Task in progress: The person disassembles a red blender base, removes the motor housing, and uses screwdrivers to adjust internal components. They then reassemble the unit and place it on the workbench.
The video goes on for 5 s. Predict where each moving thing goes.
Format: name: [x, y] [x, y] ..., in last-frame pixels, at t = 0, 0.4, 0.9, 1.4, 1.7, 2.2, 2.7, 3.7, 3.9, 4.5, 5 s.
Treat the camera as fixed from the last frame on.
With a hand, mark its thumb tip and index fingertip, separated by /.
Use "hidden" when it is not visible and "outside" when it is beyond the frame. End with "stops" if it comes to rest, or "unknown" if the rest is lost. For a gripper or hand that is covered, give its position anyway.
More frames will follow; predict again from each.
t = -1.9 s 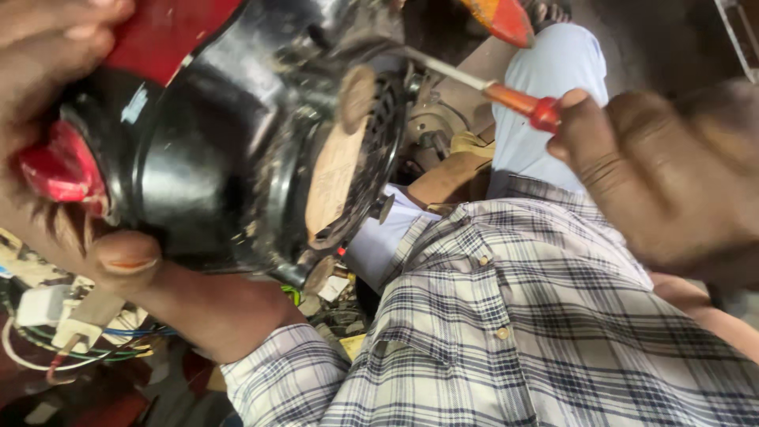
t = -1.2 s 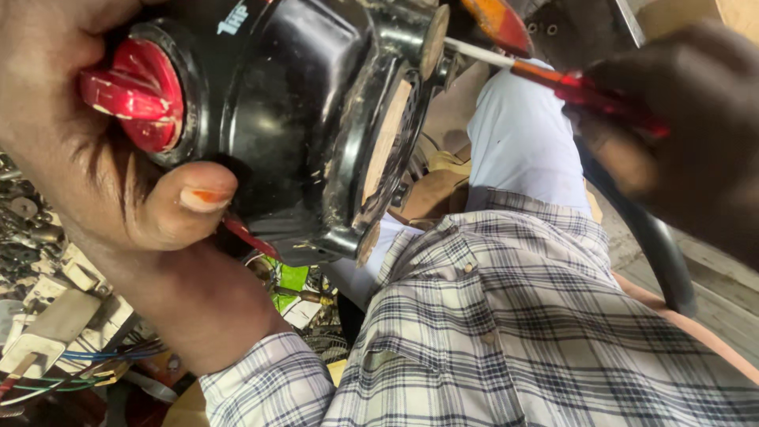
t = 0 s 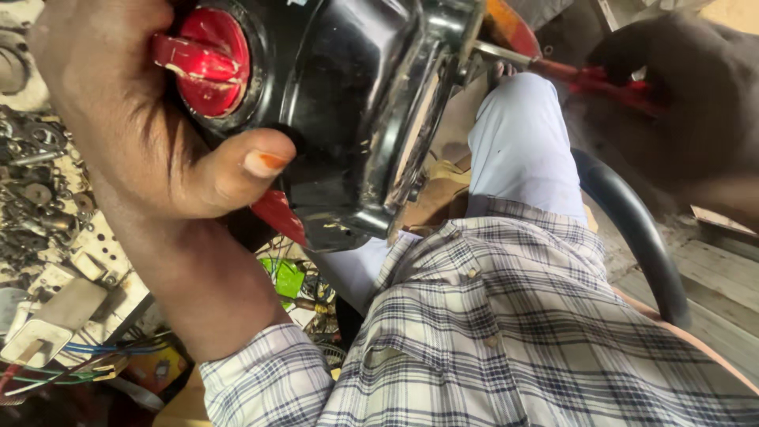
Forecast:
red and black blender base: [302, 89] [309, 84] [331, 93] [332, 47] [333, 19] [320, 4] [320, 38] [363, 29] [337, 10] outside [311, 17]
red-handled screwdriver: [563, 74] [563, 72] [574, 62] [631, 46] outside outside stops
left hand: [271, 185]/[205, 37] [283, 165]/[218, 28] [289, 161]/[232, 65] unknown
right hand: [587, 107]/[613, 72] [604, 110]/[575, 83] [599, 101]/[603, 89] [639, 84]/[645, 59] outside outside outside outside outside outside outside

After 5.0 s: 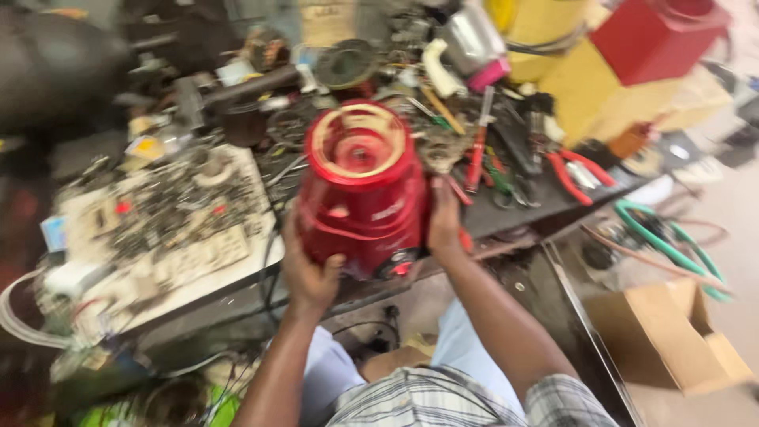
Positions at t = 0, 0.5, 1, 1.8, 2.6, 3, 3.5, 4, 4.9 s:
red and black blender base: [362, 196] [348, 195] [377, 178] [373, 201] [367, 195] stops
black power cord with plug: [268, 285] [268, 285] [268, 285] [286, 308] [365, 332] [370, 357] [368, 337] [411, 311] [298, 335]
left hand: [346, 258]/[292, 197] [338, 263]/[286, 201] [358, 247]/[297, 199] [307, 315]/[291, 305] [380, 332]/[409, 355] [311, 329]/[330, 347] [301, 309]/[316, 320] [388, 390]/[377, 334] [294, 331]/[243, 308]
right hand: [439, 150]/[428, 140] [431, 160]/[412, 150] [432, 152]/[407, 140] [433, 154]/[418, 127] [492, 240]/[457, 240] [648, 254]/[615, 243] [734, 279]/[696, 262] [487, 316]/[478, 304] [313, 378]/[310, 341]

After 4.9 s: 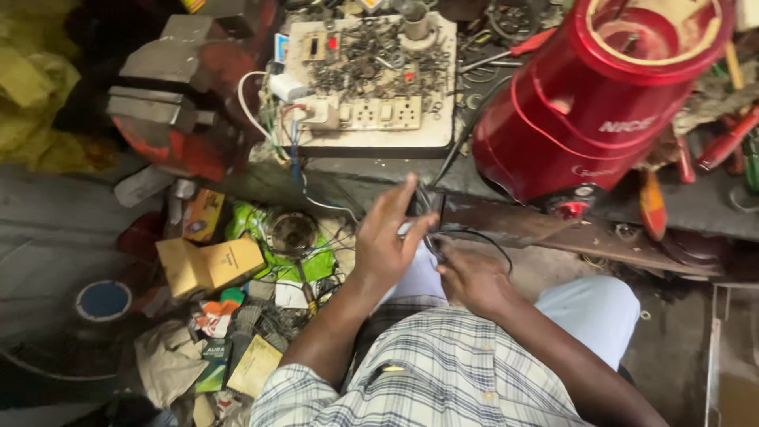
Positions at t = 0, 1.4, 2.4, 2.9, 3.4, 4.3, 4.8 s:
black power cord with plug: [429, 219] [405, 213] [427, 216] stops
left hand: [427, 213]/[400, 169] [376, 105]/[368, 92] [523, 199]/[490, 86] [517, 197]/[484, 93] [515, 197]/[488, 103] [401, 149]/[342, 109] [432, 178]/[385, 129]
right hand: [421, 262]/[430, 232] [513, 285]/[521, 259] [556, 219]/[578, 208] [556, 223]/[573, 211] [569, 231]/[578, 213] [558, 232]/[574, 219] [558, 230]/[570, 216]

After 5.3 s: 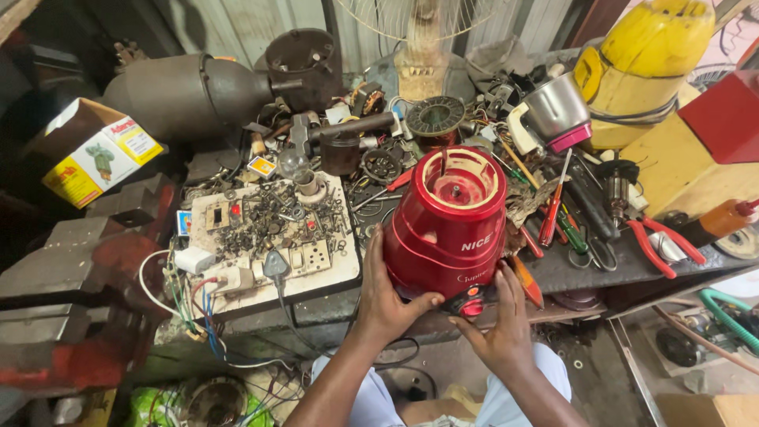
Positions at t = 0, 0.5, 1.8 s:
left hand: [445, 301]/[376, 228] [442, 303]/[377, 228] [432, 293]/[377, 229]
right hand: [452, 317]/[499, 269] [450, 306]/[496, 253] [465, 319]/[487, 307]

